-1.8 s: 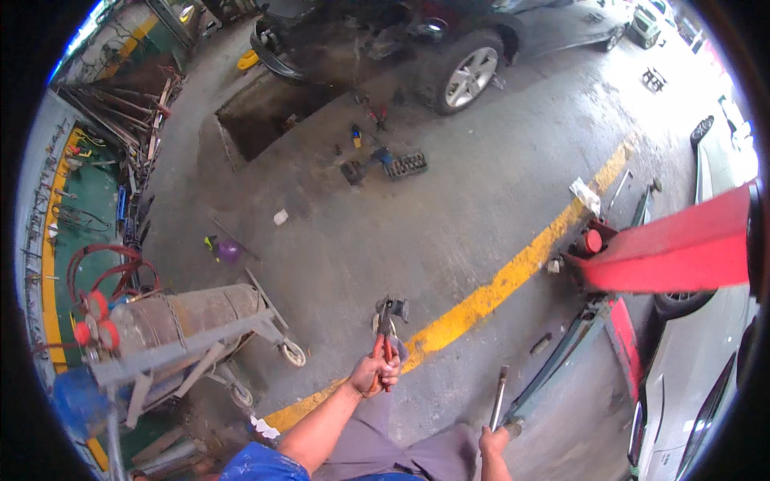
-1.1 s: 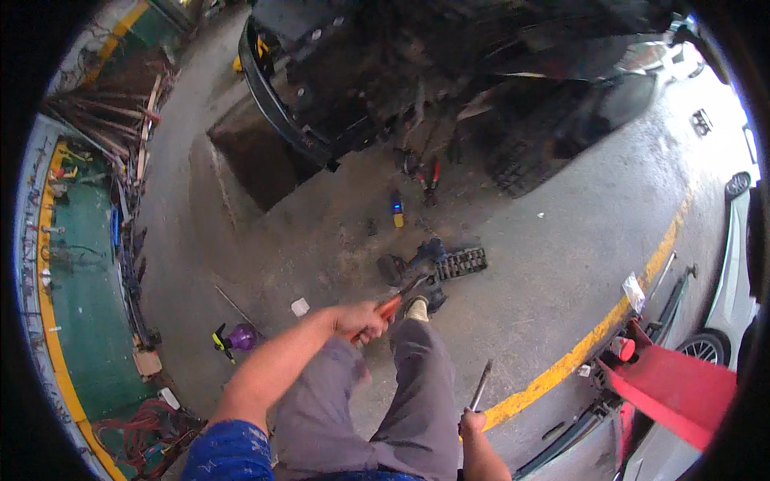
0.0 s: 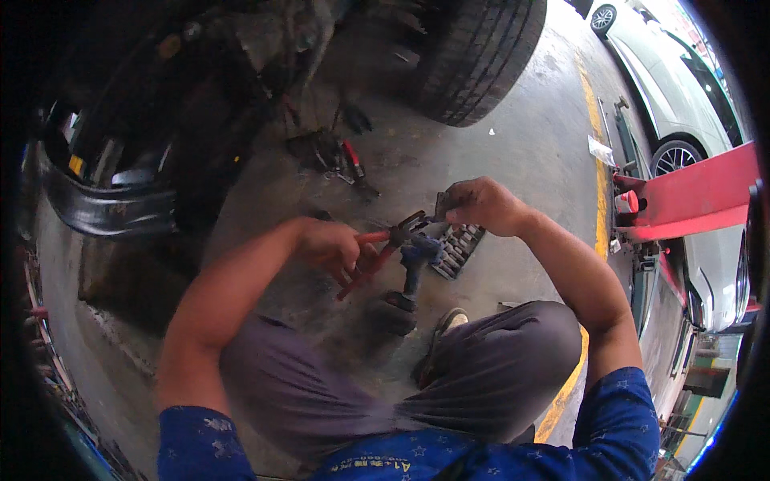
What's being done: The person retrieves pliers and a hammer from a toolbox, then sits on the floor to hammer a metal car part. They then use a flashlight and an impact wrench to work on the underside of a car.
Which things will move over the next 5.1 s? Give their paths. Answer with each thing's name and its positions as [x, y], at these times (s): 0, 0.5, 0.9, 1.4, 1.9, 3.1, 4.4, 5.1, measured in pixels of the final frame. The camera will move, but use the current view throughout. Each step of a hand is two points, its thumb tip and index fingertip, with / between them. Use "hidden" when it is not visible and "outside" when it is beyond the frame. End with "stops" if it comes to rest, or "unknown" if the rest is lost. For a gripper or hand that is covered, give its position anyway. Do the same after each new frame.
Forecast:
orange-handled pliers: [383, 247] [348, 258] [325, 266] stops
small metal bracket: [445, 206] [428, 180] [358, 161] [283, 178] [257, 177] [283, 166] [282, 126] [291, 121]
black and yellow flashlight: [321, 216] [321, 216] [321, 216] [321, 216] [336, 224] [363, 138] [383, 156] [403, 168]
left hand: [354, 266]/[384, 269] [332, 279]/[338, 272] [356, 164]/[369, 174] [276, 163]/[279, 162] [269, 174]/[269, 164] [281, 154]/[297, 152] [291, 139]/[272, 134] [292, 127]/[273, 110]
right hand: [451, 219]/[443, 212] [437, 180]/[430, 173] [368, 123]/[347, 127] [329, 202]/[330, 191] [344, 248]/[351, 243] [361, 190]/[380, 157] [378, 206]/[396, 172] [399, 220]/[415, 186]

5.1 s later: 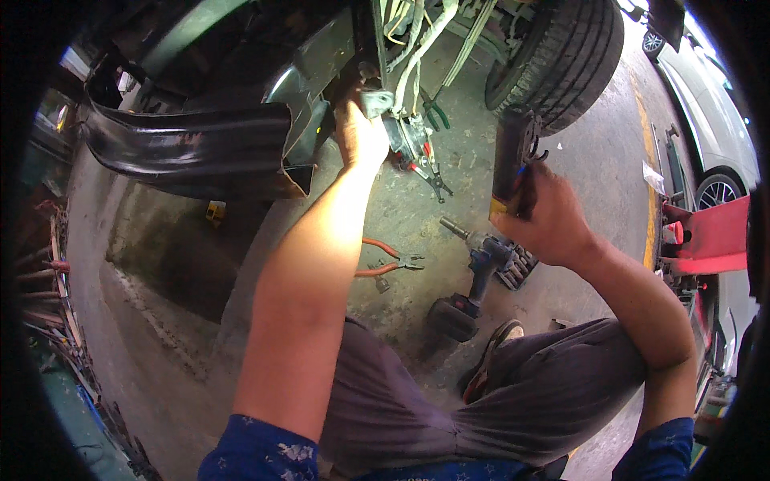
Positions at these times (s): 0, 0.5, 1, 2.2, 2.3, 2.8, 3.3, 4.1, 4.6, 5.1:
small metal bracket: [374, 102] [367, 93] [374, 92] [353, 95] [355, 95] [346, 91] stops
black and yellow flashlight: [514, 162] [511, 163] [508, 160] [528, 136] [536, 135] [530, 135] [529, 132] [525, 129] [522, 131] [516, 127]
left hand: [376, 108]/[356, 88] [373, 99]/[363, 98] [389, 99]/[379, 105] [366, 91]/[366, 93] [366, 92]/[366, 93] [364, 92]/[362, 96] [362, 92]/[352, 83] [361, 94]/[359, 83] [356, 93]/[349, 94] [355, 98]/[352, 86]
right hand: [503, 216]/[519, 184] [498, 216]/[515, 187] [497, 215]/[512, 181] [510, 204]/[522, 170] [514, 200]/[525, 165] [509, 199]/[521, 167] [508, 197]/[521, 169] [503, 193]/[514, 163] [500, 197]/[512, 165] [495, 191]/[506, 159]

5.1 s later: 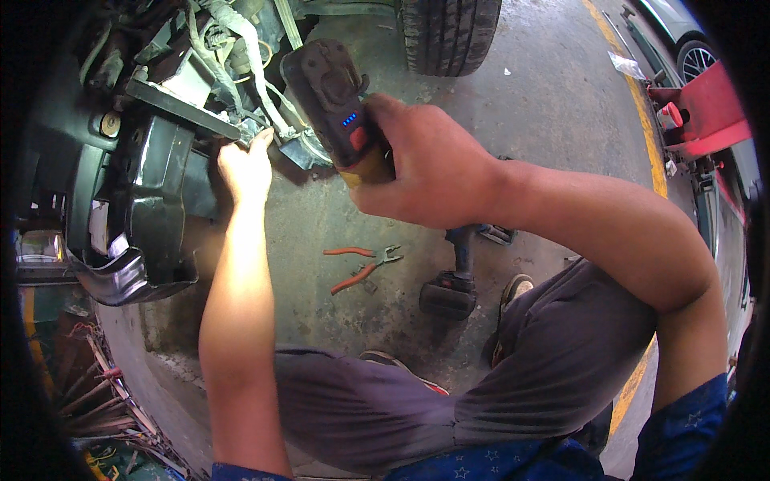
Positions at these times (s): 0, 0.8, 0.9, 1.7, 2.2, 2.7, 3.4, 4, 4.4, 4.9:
small metal bracket: [249, 132] [248, 141] [251, 139] [251, 139] [249, 131] [258, 122] [260, 127] [255, 139] [305, 114] [288, 108]
black and yellow flashlight: [336, 112] [367, 112] [371, 113] [367, 113] [374, 124] [378, 126] [375, 134] [369, 135] [373, 127] [373, 130]
left hand: [258, 136]/[253, 126] [264, 139]/[248, 132] [266, 137]/[249, 127] [262, 140]/[252, 144] [266, 135]/[250, 127] [267, 130]/[250, 123] [271, 139]/[248, 127] [269, 137]/[268, 151] [269, 114]/[287, 119] [259, 115]/[289, 116]
right hand: [367, 185]/[374, 138] [374, 185]/[383, 143] [377, 184]/[386, 143] [374, 183]/[386, 147] [381, 195]/[384, 153] [386, 195]/[386, 151] [386, 203]/[389, 161] [378, 201]/[385, 161] [381, 197]/[390, 158] [381, 197]/[396, 157]

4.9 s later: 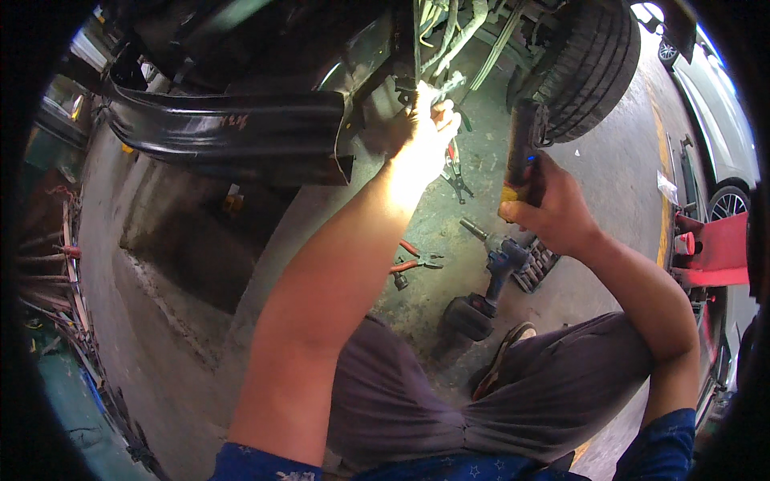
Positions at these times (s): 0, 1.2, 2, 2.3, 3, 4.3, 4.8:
small metal bracket: [443, 91] [442, 88] [397, 111] [394, 95] [409, 80] [406, 86] [405, 89]
black and yellow flashlight: [522, 154] [516, 166] [500, 153] [503, 157] [511, 156] [518, 163] [519, 163]
left hand: [418, 81]/[435, 98] [420, 116]/[433, 102] [382, 113]/[391, 111] [376, 88]/[393, 93] [395, 75]/[390, 84] [352, 79]/[374, 87] [359, 78]/[388, 92]
right hand: [508, 206]/[523, 182] [502, 215]/[512, 192] [491, 206]/[498, 178] [490, 210]/[498, 183] [496, 211]/[507, 184] [502, 217]/[514, 190] [503, 219]/[515, 193]

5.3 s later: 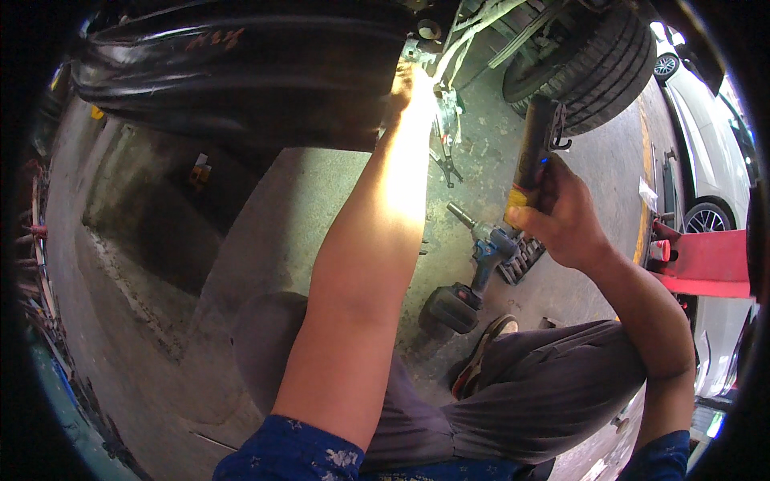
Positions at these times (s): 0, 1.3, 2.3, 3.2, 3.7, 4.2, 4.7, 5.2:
small metal bracket: [414, 54] [401, 53] [421, 53] [415, 45] [427, 55] [418, 69] [416, 63] [406, 58]
black and yellow flashlight: [534, 156] [540, 156] [538, 159] [533, 101] [596, 88] [685, 161] [637, 133] [634, 147]
left hand: [373, 36]/[392, 60] [362, 38]/[371, 52] [380, 28]/[388, 56] [395, 28]/[395, 43] [404, 46]/[398, 44] [378, 53]/[400, 69] [354, 49]/[383, 70] [350, 48]/[369, 58]
right hand: [514, 212]/[527, 187] [517, 212]/[532, 184] [517, 213]/[528, 185] [508, 171]/[524, 130] [551, 161]/[564, 95] [633, 200]/[648, 153] [593, 177]/[592, 158] [593, 198]/[594, 175]

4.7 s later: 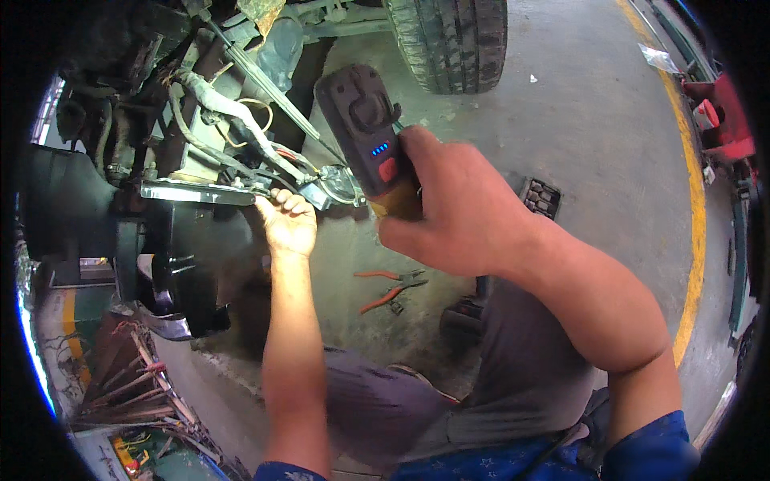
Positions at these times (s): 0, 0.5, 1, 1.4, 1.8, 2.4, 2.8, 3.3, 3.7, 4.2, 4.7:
orange-handled pliers: [393, 286] [393, 286] [393, 286] [393, 286] [393, 286] [393, 286] [393, 286] [393, 286] [389, 277] [385, 268] [387, 269]
small metal bracket: [272, 192] [270, 187] [268, 188] [271, 212] [321, 276] [525, 325] [546, 298] [559, 309] stops
metal hammer: [591, 300] [591, 300] [591, 300] [591, 300] [591, 300] [591, 300] [591, 300] [615, 327] [609, 349] [576, 359] [575, 357]
black and yellow flashlight: [368, 142] [401, 147] [383, 153] [469, 103] [630, 225] [659, 356] [633, 347] [635, 355] stops
left hand: [250, 197]/[274, 196] [247, 199]/[268, 185] [249, 203]/[262, 184] [273, 215]/[272, 212] [335, 262]/[316, 251] [497, 319]/[498, 317] [539, 295]/[537, 293] [537, 319]/[530, 299] [506, 308]/[507, 291] [370, 308]/[371, 280] [364, 291]/[367, 279]
right hand: [392, 221]/[409, 177] [428, 229]/[440, 182] [414, 229]/[426, 183] [473, 174]/[477, 145] [607, 249]/[610, 239] [621, 367]/[639, 354] [620, 351]/[619, 354] [592, 344]/[609, 335] [590, 347]/[592, 352] [565, 362]/[561, 370] [565, 361]/[561, 371]

